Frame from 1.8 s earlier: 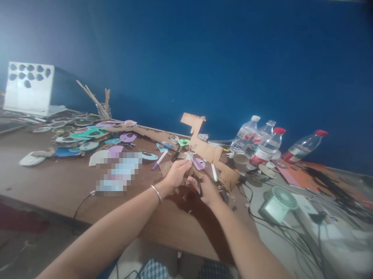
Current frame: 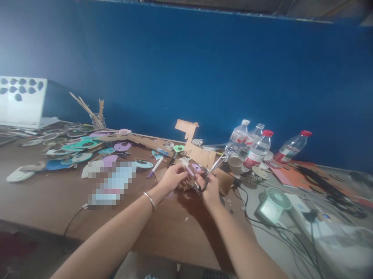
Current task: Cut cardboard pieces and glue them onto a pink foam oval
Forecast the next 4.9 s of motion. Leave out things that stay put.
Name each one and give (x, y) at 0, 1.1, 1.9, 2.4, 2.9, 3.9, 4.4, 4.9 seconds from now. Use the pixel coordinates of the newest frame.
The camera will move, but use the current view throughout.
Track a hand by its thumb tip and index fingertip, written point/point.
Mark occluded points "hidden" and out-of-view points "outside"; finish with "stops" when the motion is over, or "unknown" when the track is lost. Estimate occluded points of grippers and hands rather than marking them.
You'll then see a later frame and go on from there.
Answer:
black-handled scissors: (209, 174) (207, 175) (213, 176) (260, 174) hidden (214, 201) (216, 192) (218, 201)
large zigzag cardboard piece: (196, 151) (196, 151) (196, 151) (196, 148) (170, 125) (168, 145) stops
left hand: (188, 174)/(190, 173) (184, 170)/(187, 164) (180, 168)/(181, 170) (210, 177)/(212, 178) (188, 139)/(191, 143) (187, 199)/(187, 203) (197, 173)/(202, 171) (195, 176)/(197, 173)
right hand: (197, 175)/(197, 176) (198, 175)/(198, 175) (204, 171)/(201, 173) (238, 165)/(236, 168) unknown

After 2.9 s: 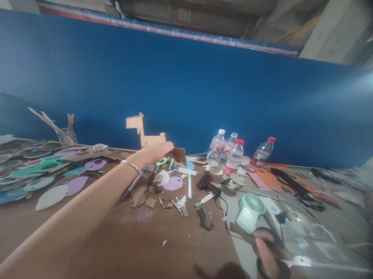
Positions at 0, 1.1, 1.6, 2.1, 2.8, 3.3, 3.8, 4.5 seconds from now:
black-handled scissors: hidden (192, 221) (195, 209) (197, 219) stops
large zigzag cardboard piece: (149, 140) (149, 159) stops
black hot glue gun: (207, 184) (207, 184) (207, 184) (207, 184) (203, 178) (201, 178) (196, 186) (200, 184)
pink foam oval: (173, 183) (173, 183) (173, 183) (175, 190) (173, 191) (169, 180) (169, 179) (167, 192)
left hand: (166, 153)/(169, 157) (165, 221)/(166, 225) (177, 189)/(183, 185) (176, 192)/(178, 188) (173, 193)/(175, 184) (169, 179)/(170, 173) (169, 178)/(169, 174) (166, 184)/(166, 180)

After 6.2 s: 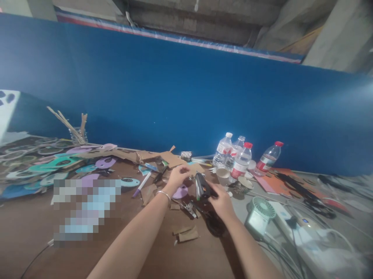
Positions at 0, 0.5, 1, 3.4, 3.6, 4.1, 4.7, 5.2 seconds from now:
large zigzag cardboard piece: (171, 160) (170, 166) (173, 165) hidden (174, 157) (175, 151) (177, 147) (178, 146)
left hand: (189, 175)/(189, 171) (167, 171)/(168, 172) (178, 176)/(176, 174) unknown
right hand: (210, 193)/(206, 181) (208, 190)/(208, 180) (203, 191)/(201, 190) (208, 194)/(203, 184) (208, 189)/(206, 185) (209, 187)/(207, 190) stops

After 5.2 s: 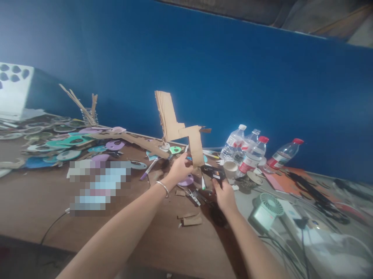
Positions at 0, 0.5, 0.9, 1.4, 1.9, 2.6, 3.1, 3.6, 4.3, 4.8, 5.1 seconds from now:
large zigzag cardboard piece: (188, 133) (175, 137) (166, 154) stops
black hot glue gun: (213, 173) (228, 169) (226, 170) (223, 171) (224, 171) (226, 171) (220, 175) (218, 177) (211, 188) (217, 178) (215, 177)
small cardboard square: (181, 193) (181, 193) (181, 193) hidden hidden (187, 191) (189, 172) (199, 188) stops
left hand: (193, 166)/(194, 157) (185, 160)/(184, 156) (191, 179)/(190, 181) (194, 206)/(192, 206) (191, 201)/(188, 202) (186, 194)/(186, 196) (188, 179)/(188, 177) (199, 191)/(197, 196) (200, 189)/(198, 191) (198, 190)/(199, 193) (196, 191)/(200, 191)
right hand: (214, 179)/(214, 180) (225, 177)/(223, 181) (219, 177)/(220, 172) (219, 177)/(217, 174) (218, 178)/(217, 175) (217, 178)/(217, 175) (217, 179)/(214, 180) (204, 187)/(205, 184) (204, 195)/(204, 189) (203, 186)/(206, 185) (202, 187)/(204, 186)

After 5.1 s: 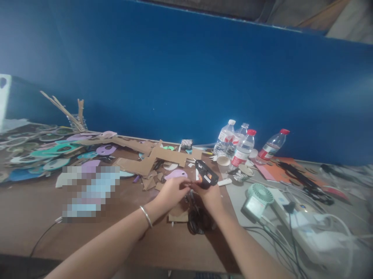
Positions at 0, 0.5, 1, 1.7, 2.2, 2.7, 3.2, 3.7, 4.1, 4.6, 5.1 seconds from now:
black hot glue gun: (206, 174) (209, 173) (209, 173) (210, 173) (206, 174) (203, 179) (199, 184) (198, 184) (198, 183) (199, 183) (201, 182)
pink foam oval: (177, 174) (177, 174) (177, 174) (177, 174) (180, 177) (172, 167) (177, 170) stops
left hand: (188, 188)/(192, 188) (191, 189)/(191, 186) (191, 185)/(187, 192) (189, 182)/(188, 187) (177, 181)/(178, 168) (172, 167)/(174, 166) (176, 171)/(177, 168) (175, 171)/(177, 168) (176, 172)/(178, 166) (176, 172)/(178, 166) (176, 171)/(178, 163)
right hand: (194, 184)/(196, 183) (196, 183)/(198, 181) (195, 184)/(200, 179) (198, 181)/(202, 177) (201, 183)/(204, 175) (198, 184)/(199, 184) (193, 190)/(194, 187) (193, 189)/(194, 188) (194, 189)/(195, 189) (194, 189)/(197, 193) (195, 188)/(198, 195)

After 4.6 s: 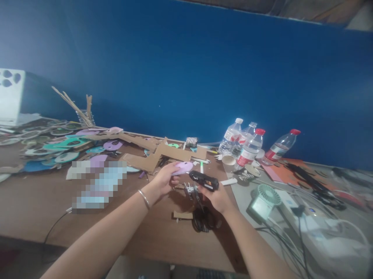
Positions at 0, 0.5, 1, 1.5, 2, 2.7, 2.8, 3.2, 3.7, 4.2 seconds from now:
left hand: (181, 169)/(183, 163) (182, 168)/(183, 160) (182, 166)/(184, 152) (180, 165)/(184, 155) (181, 166)/(183, 155) (182, 167)/(185, 156) (182, 167)/(185, 156) (181, 168)/(184, 156) (181, 168)/(185, 158) (181, 168)/(184, 159)

